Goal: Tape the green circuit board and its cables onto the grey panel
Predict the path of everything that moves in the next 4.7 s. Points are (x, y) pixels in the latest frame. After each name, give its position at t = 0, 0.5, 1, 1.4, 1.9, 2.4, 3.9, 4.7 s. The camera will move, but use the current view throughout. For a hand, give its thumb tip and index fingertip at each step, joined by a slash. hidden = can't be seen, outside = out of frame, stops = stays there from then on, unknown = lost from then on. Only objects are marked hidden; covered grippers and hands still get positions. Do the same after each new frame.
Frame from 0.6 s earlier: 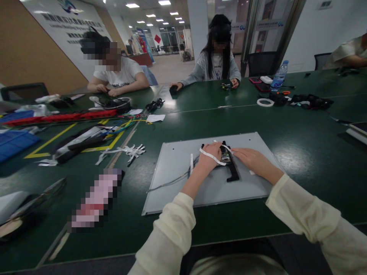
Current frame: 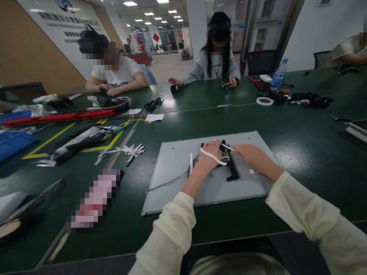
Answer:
white tape strip: (213, 157) (213, 156) (213, 156) (213, 156) (213, 158) (226, 156) (234, 169) (236, 169)
left hand: (218, 150)/(221, 145) (219, 149)/(222, 145) (219, 149)/(222, 145) (219, 149)/(222, 145) (218, 148)/(220, 142) (215, 147)/(217, 138) (238, 191)/(233, 173) (191, 153)/(193, 155)
right hand: (240, 155)/(231, 151) (238, 158)/(230, 157) (240, 162)/(232, 160) (241, 158)/(235, 157) (227, 164)/(224, 156) (240, 157)/(236, 156) (247, 166)/(246, 161) (200, 176)/(197, 170)

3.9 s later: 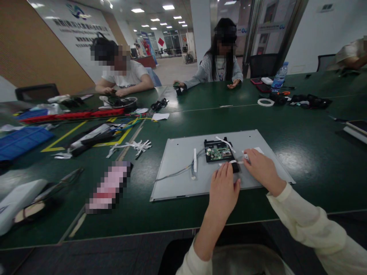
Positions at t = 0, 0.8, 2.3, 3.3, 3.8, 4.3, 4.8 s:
left hand: (237, 180)/(233, 165) (194, 147)/(196, 149) (192, 149)/(194, 146) (186, 143)/(185, 139) (192, 144)/(191, 140) (199, 149)/(199, 150) (199, 152)/(198, 153)
right hand: (246, 159)/(245, 155) (203, 167)/(200, 162) (203, 166)/(198, 160) (208, 159)/(199, 150) (203, 159)/(200, 154) (204, 159)/(200, 157) (203, 166)/(199, 165)

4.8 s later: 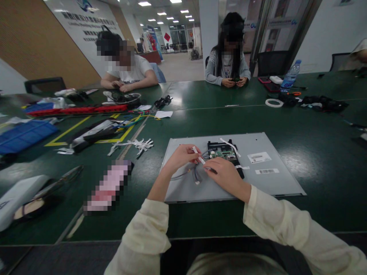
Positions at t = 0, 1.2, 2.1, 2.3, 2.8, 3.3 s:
left hand: (203, 156)/(202, 156) (194, 151)/(194, 148) (194, 181)/(188, 175) (204, 181)/(200, 169) (196, 177)/(199, 167) (197, 179)/(201, 163)

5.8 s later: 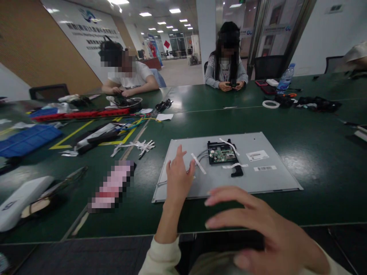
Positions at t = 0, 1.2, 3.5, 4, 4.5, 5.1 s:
grey panel: (222, 163) (261, 153) (307, 141) stops
green circuit board with black bracket and cables: (222, 154) (222, 154) hidden hidden (303, 128) (298, 118)
left hand: (193, 163)/(183, 146) (181, 166)/(180, 153) (198, 175)/(206, 162) (202, 177)/(209, 170) (202, 177)/(209, 174) (201, 177)/(208, 174)

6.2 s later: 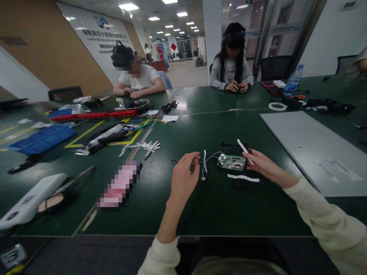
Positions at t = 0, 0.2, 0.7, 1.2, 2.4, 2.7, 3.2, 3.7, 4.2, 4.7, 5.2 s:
grey panel: (317, 146) (317, 146) (317, 146) (317, 146) (315, 145) (315, 144) (302, 147) (284, 147) (285, 147) (281, 148) (257, 160)
green circuit board with black bracket and cables: (232, 161) (232, 161) (235, 162) (233, 161) (232, 161) (232, 160) (231, 160) (231, 159) (231, 160) (230, 156) (225, 150)
left hand: (196, 161)/(201, 155) (206, 152)/(210, 145) (238, 159)/(236, 148) (237, 168)/(235, 147) (238, 172)/(234, 148) (237, 170)/(234, 148) (237, 168)/(232, 147) (237, 168)/(231, 148) (237, 169)/(233, 146) (235, 167)/(231, 140) (228, 161)/(224, 131)
right hand: (243, 155)/(240, 153) (243, 155)/(241, 149) (246, 153)/(244, 149) (244, 153)/(243, 154) (278, 142)/(284, 137) (278, 143)/(284, 139) (266, 149)/(269, 142) (260, 157)/(258, 148) (260, 157)/(258, 148) (258, 159)/(256, 150) (249, 187)/(240, 172)

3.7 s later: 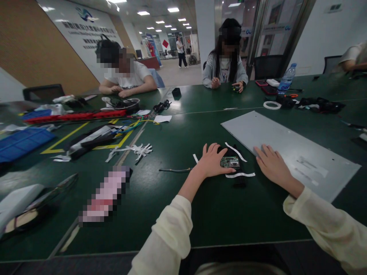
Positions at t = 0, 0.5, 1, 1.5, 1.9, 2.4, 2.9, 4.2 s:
grey panel: (284, 149) (284, 149) (280, 150) (258, 165) (240, 169) (235, 174) stops
green circuit board with black bracket and cables: (229, 162) (229, 163) (228, 159) (222, 153) (226, 156) (229, 160) stops
left hand: (236, 172)/(228, 150) (235, 173)/(230, 149) (233, 170)/(228, 142) (226, 165)/(221, 133) (230, 168)/(225, 137) (235, 173)/(230, 144) (236, 173)/(231, 145) (231, 152)/(234, 142)
right hand: (258, 159)/(255, 149) (258, 159)/(256, 149) (256, 161)/(253, 151) (248, 191)/(239, 175) (248, 207)/(232, 194) (273, 183)/(262, 172) (276, 168)/(272, 155) (254, 163)/(245, 155)

